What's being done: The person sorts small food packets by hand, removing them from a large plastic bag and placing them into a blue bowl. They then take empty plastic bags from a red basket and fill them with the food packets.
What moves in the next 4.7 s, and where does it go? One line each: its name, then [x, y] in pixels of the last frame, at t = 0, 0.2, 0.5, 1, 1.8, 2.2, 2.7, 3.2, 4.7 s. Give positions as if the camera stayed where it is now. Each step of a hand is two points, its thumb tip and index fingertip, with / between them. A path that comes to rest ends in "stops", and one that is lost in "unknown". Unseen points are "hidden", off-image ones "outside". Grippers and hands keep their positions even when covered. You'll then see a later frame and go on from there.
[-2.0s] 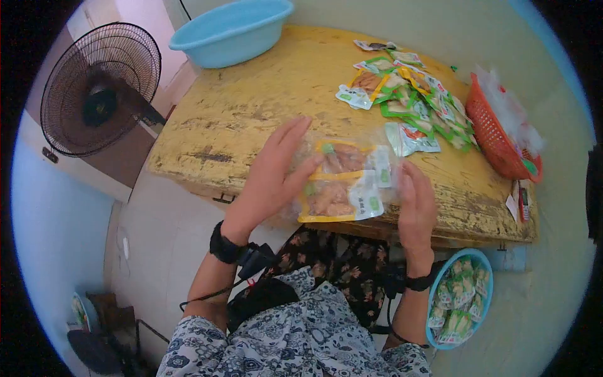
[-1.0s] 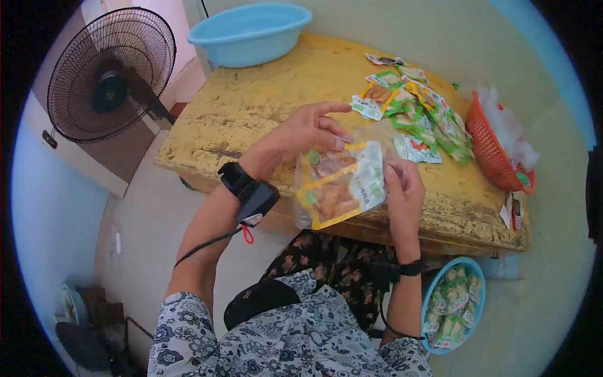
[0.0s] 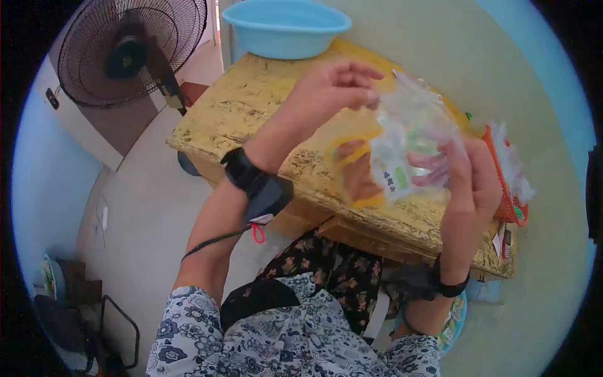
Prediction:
clear zip bag with yellow packets: [400, 146] [389, 180] [395, 190] [393, 197] [386, 192] [388, 186] [384, 189] [384, 189] [385, 181]
yellow food packet: [400, 117] [400, 117] [400, 117] [400, 117] [400, 117] [400, 117] [400, 117] [398, 115] [449, 232]
left hand: [374, 98]/[377, 80] [380, 106]/[382, 87] [385, 196]/[394, 170] [367, 221]/[384, 189] [363, 219]/[373, 186] [376, 219]/[377, 177] [411, 131]/[399, 106] [402, 131]/[396, 87] [432, 233]/[426, 214]
right hand: [452, 148]/[437, 144] [440, 180]/[436, 178] [431, 205]/[436, 197] [426, 207]/[430, 200] [424, 206]/[427, 202] [430, 207]/[434, 200] [447, 214]/[449, 201] [447, 215]/[450, 201] [461, 247]/[456, 242]

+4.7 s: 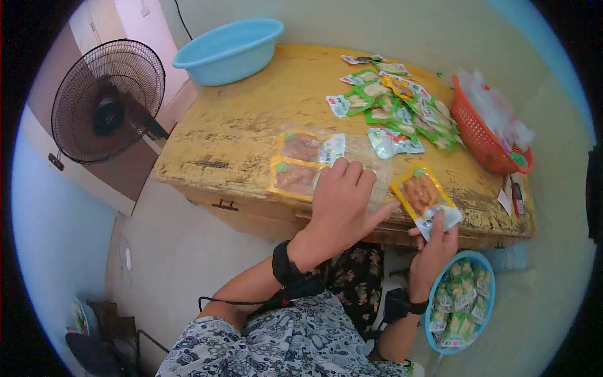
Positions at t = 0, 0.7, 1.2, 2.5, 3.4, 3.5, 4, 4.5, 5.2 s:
clear zip bag with yellow packets: [325, 162] [334, 166] [329, 167] [332, 164] [324, 164] [326, 166] [326, 166] [326, 166] [339, 158]
yellow food packet: [425, 199] [396, 185] [316, 168] [315, 165] [311, 165] [305, 171] [305, 171] [305, 171] hidden
yellow food packet: [400, 88] [400, 88] [400, 88] [400, 88] [408, 93] [415, 98] [370, 182] [373, 240] [427, 204]
left hand: [389, 203]/[371, 184] [383, 193]/[380, 187] [381, 196]/[381, 186] [304, 164]/[295, 159] [303, 166]/[293, 156] [297, 163]/[287, 149] [336, 185]/[358, 173] [350, 238]/[363, 215] [374, 200]/[358, 173]
right hand: [443, 213]/[438, 208] [410, 188]/[407, 183] [364, 164]/[352, 166] [412, 118]/[408, 118] [432, 84]/[430, 76] [443, 93]/[439, 85] [380, 213]/[368, 196] [397, 222]/[409, 193] [444, 213]/[438, 212]

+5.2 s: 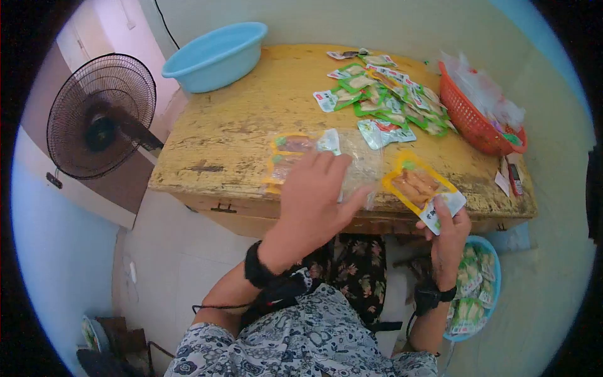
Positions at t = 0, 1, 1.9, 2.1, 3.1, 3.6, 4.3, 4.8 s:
clear zip bag with yellow packets: [328, 151] [326, 155] [322, 162] [333, 169] [339, 167] [348, 165] [341, 168] [331, 149]
yellow food packet: [422, 190] [407, 187] [323, 151] [324, 147] [319, 149] stops
yellow food packet: hidden hidden hidden hidden [390, 75] [393, 85] [345, 50] [394, 193]
left hand: [366, 189]/[348, 163] [365, 188]/[363, 185] [376, 205]/[374, 194] [317, 181]/[306, 155] [352, 79]/[346, 69] [387, 100]/[387, 84] [324, 68]/[328, 63] [357, 204]/[378, 193]
right hand: [440, 197]/[433, 197] [422, 191]/[417, 188] [349, 157]/[351, 154] [355, 160]/[356, 150] [405, 170]/[405, 162] [404, 173]/[405, 161] [409, 174]/[411, 166] [426, 197]/[398, 183]

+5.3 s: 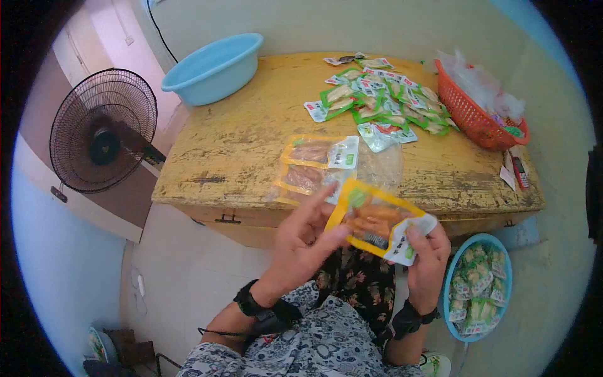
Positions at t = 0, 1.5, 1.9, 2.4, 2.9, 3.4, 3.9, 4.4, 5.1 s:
clear zip bag with yellow packets: [337, 170] [337, 174] [331, 175] [328, 171] [340, 176] [339, 182] stops
yellow food packet: [379, 221] [377, 182] [368, 184] [326, 179] [322, 178] [315, 182] stops
green food packet: [327, 108] [327, 108] [327, 108] [327, 108] [327, 108] [327, 108] [326, 117] [284, 108] [295, 97]
green food packet: [340, 96] [340, 96] [340, 96] [340, 96] [340, 96] [340, 96] [327, 94] [296, 102] hidden
green food packet: [371, 112] [371, 112] [371, 112] [371, 112] [371, 112] [371, 112] [373, 111] [346, 107] [346, 107]
left hand: [341, 230]/[333, 184] [386, 215]/[388, 205] [372, 213]/[375, 202] [363, 220]/[356, 189] [319, 211]/[300, 149] [332, 112]/[330, 82] [379, 122]/[378, 96] [341, 93]/[333, 72] [366, 105]/[370, 97]
right hand: [411, 230]/[405, 217] [408, 194]/[404, 188] [396, 199]/[394, 189] [368, 186]/[363, 181] [352, 182]/[357, 174] [417, 180]/[423, 169] [413, 185]/[419, 170] stops

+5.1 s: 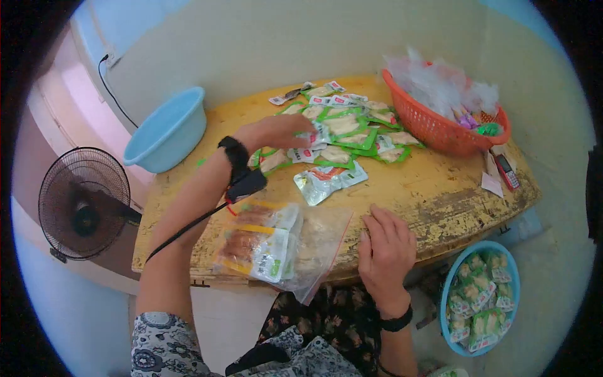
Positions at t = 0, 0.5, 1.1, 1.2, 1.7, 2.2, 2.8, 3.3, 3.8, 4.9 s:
left hand: [308, 147]/[315, 135] [329, 128]/[328, 105] [311, 144]/[328, 122] [310, 138]/[326, 116] [407, 201]/[439, 186] [450, 262]/[471, 252] [449, 284]/[464, 269] [446, 308]/[464, 291] [436, 310]/[450, 293] [410, 301]/[426, 284]
right hand: [365, 236]/[369, 218] [364, 236]/[371, 218] [346, 204]/[352, 202] [342, 205]/[348, 204] [395, 250]/[397, 245] [474, 335]/[479, 334] outside [414, 372]/[415, 375] [428, 355]/[426, 357] [417, 372]/[423, 375]

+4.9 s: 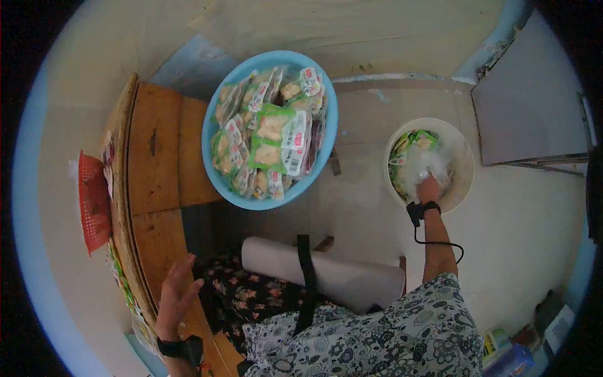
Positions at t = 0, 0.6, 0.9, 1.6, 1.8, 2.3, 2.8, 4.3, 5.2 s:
bunch of clear plastic bags: [426, 170] [393, 165] [380, 154] [175, 314] [177, 288] [101, 289] [54, 224] [59, 229] [61, 292]
small clear plastic bag: hidden hidden hidden hidden hidden [216, 312] [241, 279] [222, 201] [136, 307]
left hand: [199, 285]/[191, 259] [204, 288]/[199, 268] [208, 286]/[198, 261] [196, 301]/[178, 283] [195, 300]/[182, 286] [108, 298]/[99, 281] [58, 240]/[51, 230] [77, 226]/[69, 217] [128, 325]/[111, 313]
right hand: [415, 184]/[425, 174] [397, 183]/[401, 167] [386, 179]/[389, 163] [195, 317]/[187, 309] [201, 320]/[189, 310] [196, 276]/[177, 260] [253, 289]/[250, 284] [230, 213]/[223, 208] [156, 298]/[155, 288]

